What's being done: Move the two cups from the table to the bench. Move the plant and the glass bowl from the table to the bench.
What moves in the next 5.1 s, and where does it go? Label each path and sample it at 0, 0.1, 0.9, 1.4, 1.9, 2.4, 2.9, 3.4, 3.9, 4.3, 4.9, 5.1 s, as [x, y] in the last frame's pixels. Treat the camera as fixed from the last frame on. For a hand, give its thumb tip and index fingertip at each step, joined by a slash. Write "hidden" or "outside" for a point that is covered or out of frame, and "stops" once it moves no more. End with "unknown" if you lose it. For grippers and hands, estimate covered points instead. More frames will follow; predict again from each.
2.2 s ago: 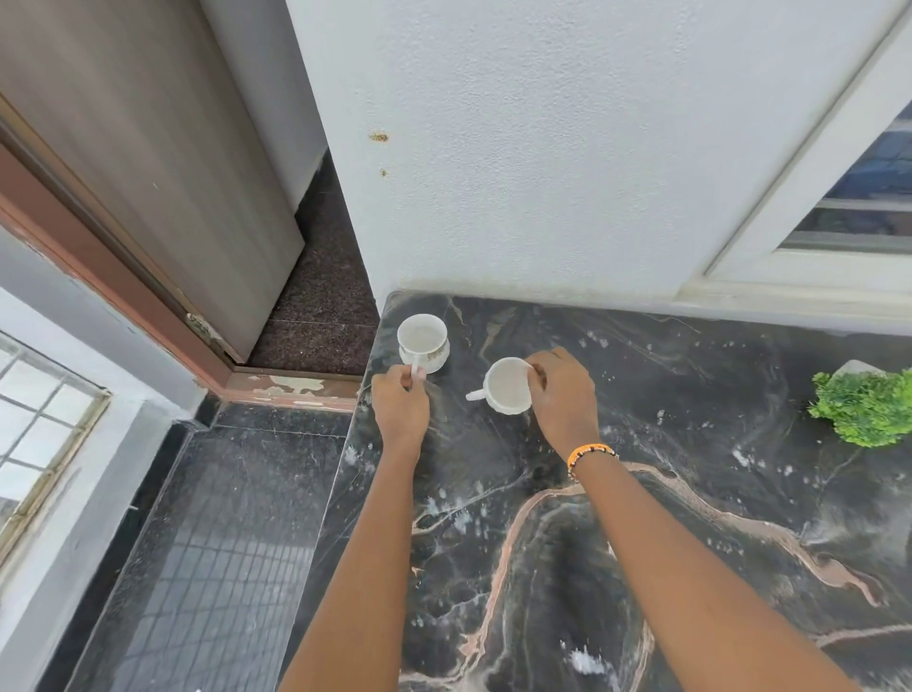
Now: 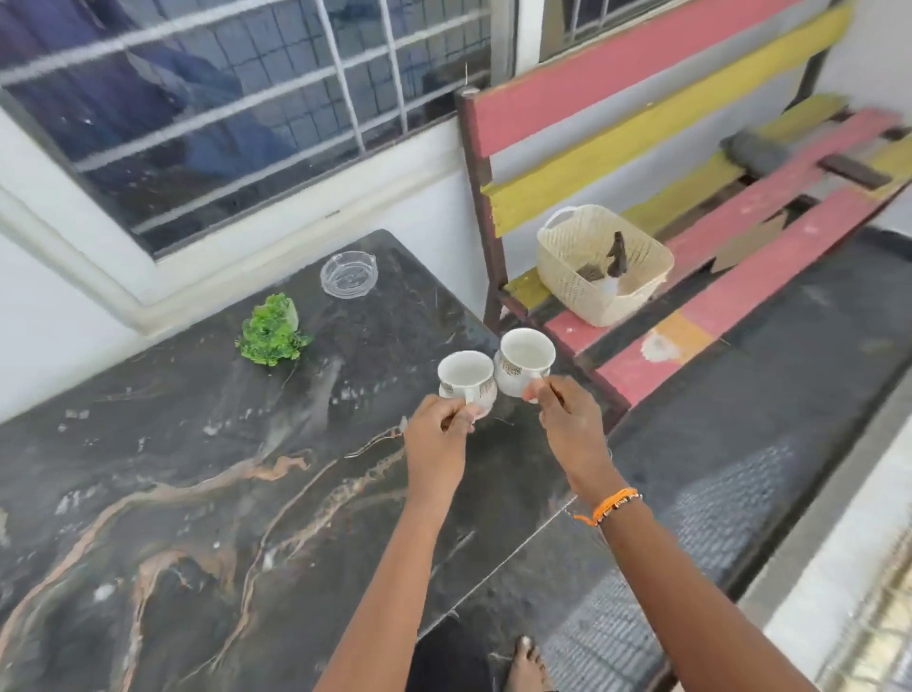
white patterned cup: [466, 382] [510, 367] [649, 343] [640, 348] [638, 369] stops
white patterned cup: [524, 361] [566, 348] [690, 326] [671, 340] [666, 347] stops
small green potted plant: [272, 331] [272, 331] [272, 331] [272, 331] [272, 331] [272, 331] [272, 331] [272, 331] [274, 322] [314, 307] [521, 295] [603, 295]
clear glass bowl: [349, 274] [349, 274] [349, 274] [349, 274] [349, 274] [349, 274] [349, 274] [349, 274] [359, 272] [380, 282] [575, 271] [662, 279]
left hand: [472, 408]/[479, 417] [516, 390]/[522, 401] [650, 348]/[647, 351] [653, 364]/[650, 364] [656, 391]/[648, 390] [639, 363]/[644, 353] [461, 345]/[467, 331] [312, 334]/[278, 353] [289, 319]/[251, 334] [310, 317]/[285, 294] [529, 274]/[515, 254] [620, 273]/[607, 255]
right hand: [536, 385]/[527, 401] [580, 370]/[572, 388] [703, 339]/[707, 358] [683, 353]/[687, 370] [681, 368]/[674, 371] [658, 341]/[654, 345] [495, 306]/[493, 313] [385, 290]/[384, 295] [367, 280]/[378, 285] [391, 283]/[403, 288] [592, 275]/[607, 281] [682, 286]/[691, 297]

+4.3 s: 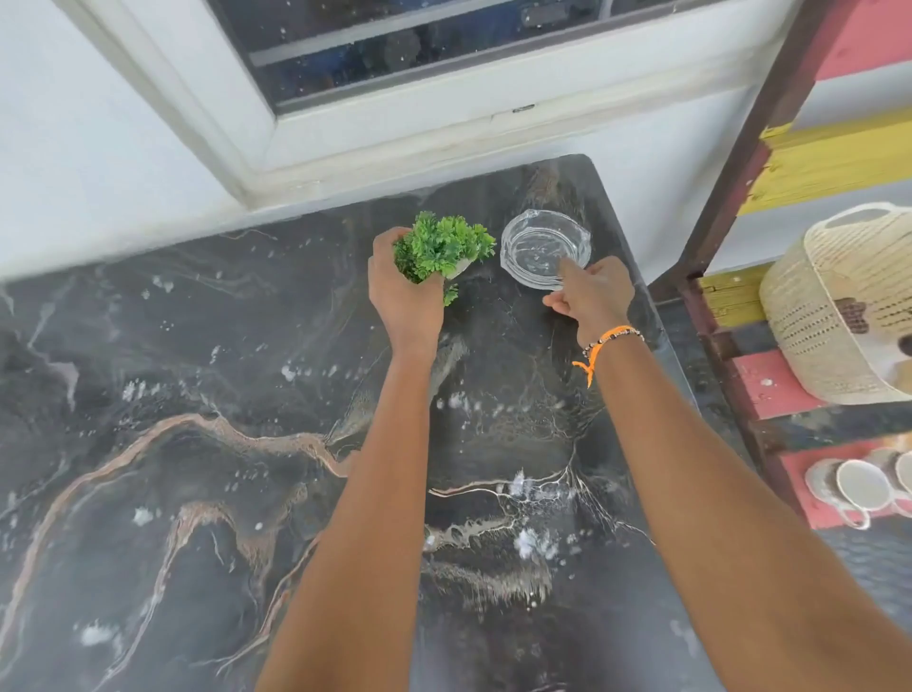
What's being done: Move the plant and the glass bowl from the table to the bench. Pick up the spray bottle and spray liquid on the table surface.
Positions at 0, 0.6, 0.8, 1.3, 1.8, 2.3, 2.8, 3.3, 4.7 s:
small green potted plant: [443, 250] [759, 353] [897, 402] outside outside outside outside stops
clear glass bowl: [544, 248] [895, 368] outside outside outside outside outside outside hidden
white spray bottle with black nozzle: [898, 357] [898, 357] [898, 357] [898, 357] [898, 357] [898, 357] [898, 357] [892, 357] outside
left hand: [435, 280]/[411, 236] [820, 359]/[821, 320] outside outside outside outside outside outside outside
right hand: [562, 259]/[576, 272] outside outside outside outside outside outside outside outside

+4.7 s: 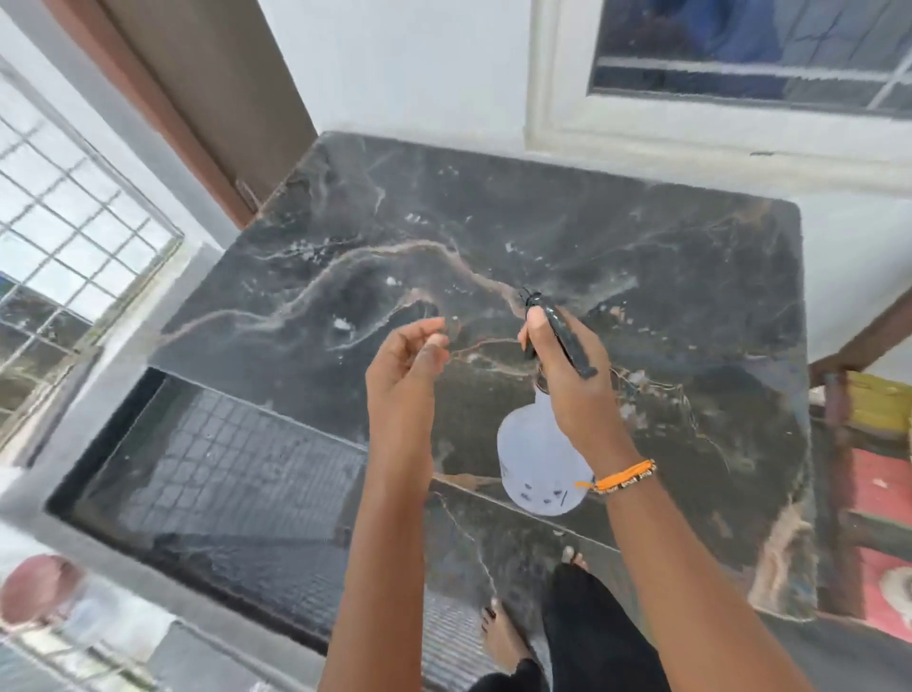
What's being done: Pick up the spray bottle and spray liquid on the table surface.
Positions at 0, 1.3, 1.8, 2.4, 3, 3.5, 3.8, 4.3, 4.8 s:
white spray bottle with black nozzle: [546, 435] [306, 270] [372, 306] [474, 326] [603, 345] [563, 357] [405, 377] [283, 408] [329, 447]
left hand: [441, 340]/[451, 322] [296, 246]/[296, 229] [345, 278]/[352, 241] [431, 308]/[451, 267] [500, 348]/[506, 289] [499, 344]/[495, 284] [376, 368]/[352, 305] [263, 407]/[221, 354] [284, 408]/[276, 349]
right hand: [529, 311]/[523, 346] [320, 168]/[304, 197] [417, 216]/[395, 231] [522, 224]/[500, 245] [679, 249]/[659, 266] [609, 250]/[593, 266] [394, 259]/[397, 298] [238, 298]/[259, 337] [324, 335]/[322, 364]

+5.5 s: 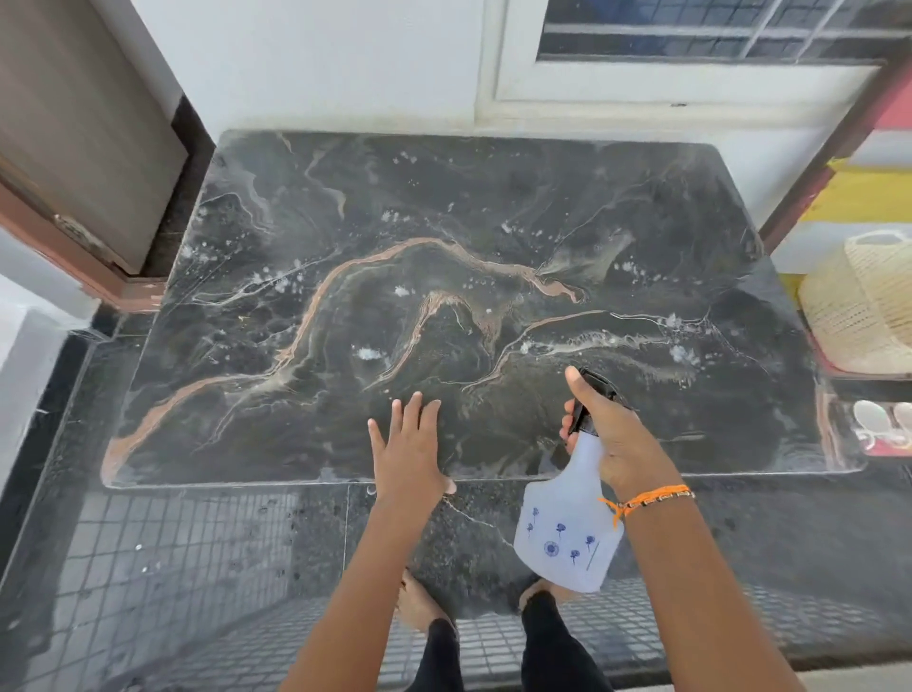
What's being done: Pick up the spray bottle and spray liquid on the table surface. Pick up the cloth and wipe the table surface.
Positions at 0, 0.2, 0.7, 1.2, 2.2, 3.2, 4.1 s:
white spray bottle with black nozzle: [573, 507] [628, 513] [816, 495] [869, 453] outside outside outside
red checkered cloth: [869, 311] [869, 311] [869, 311] [869, 311] [869, 311] [869, 311] outside
left hand: [455, 478]/[429, 392] [528, 477]/[498, 387] [695, 468]/[680, 382] [760, 389]/[735, 361] outside outside outside
right hand: [561, 370]/[562, 410] [624, 380]/[619, 413] [752, 368]/[762, 399] [831, 335]/[820, 351] outside [897, 313]/[887, 309] outside

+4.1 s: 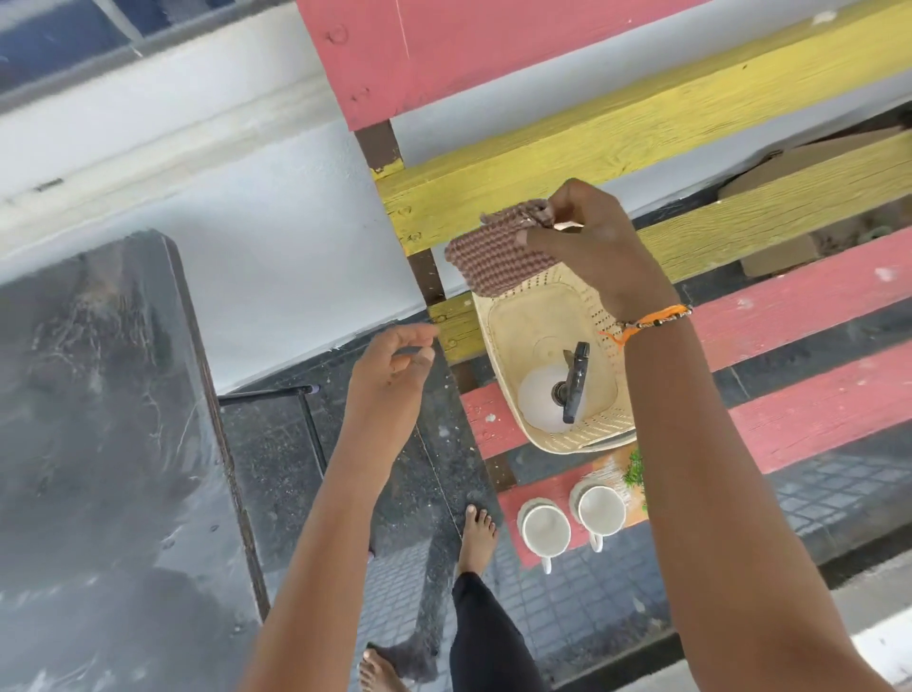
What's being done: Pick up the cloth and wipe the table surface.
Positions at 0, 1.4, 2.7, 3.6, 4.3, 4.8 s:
red checkered cloth: [500, 250] outside outside outside outside outside
left hand: [428, 346]/[443, 328] outside outside outside outside outside
right hand: [519, 235]/[549, 229] outside outside outside outside outside

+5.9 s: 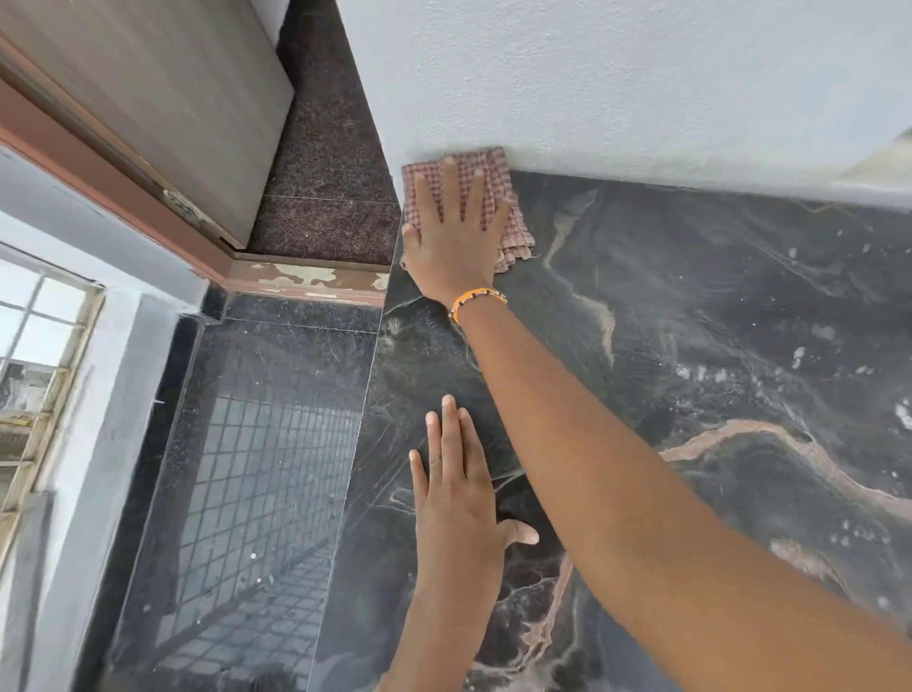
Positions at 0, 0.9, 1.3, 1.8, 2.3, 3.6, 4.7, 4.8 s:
red checkered cloth: [465, 208] [752, 347] [611, 426] [768, 525] [629, 498] outside [860, 310] [831, 268]
left hand: [537, 515]/[455, 407] [583, 538]/[531, 410] [605, 596]/[503, 452] [601, 619]/[519, 461] [662, 668]/[545, 495] [887, 572]/[799, 440] [887, 521]/[815, 395] [881, 520]/[814, 395]
right hand: [413, 229]/[425, 179] [690, 345]/[716, 294] [571, 461]/[557, 405] [699, 512]/[732, 459] [597, 538]/[562, 488] outside [797, 337]/[797, 283] [777, 298]/[768, 248]

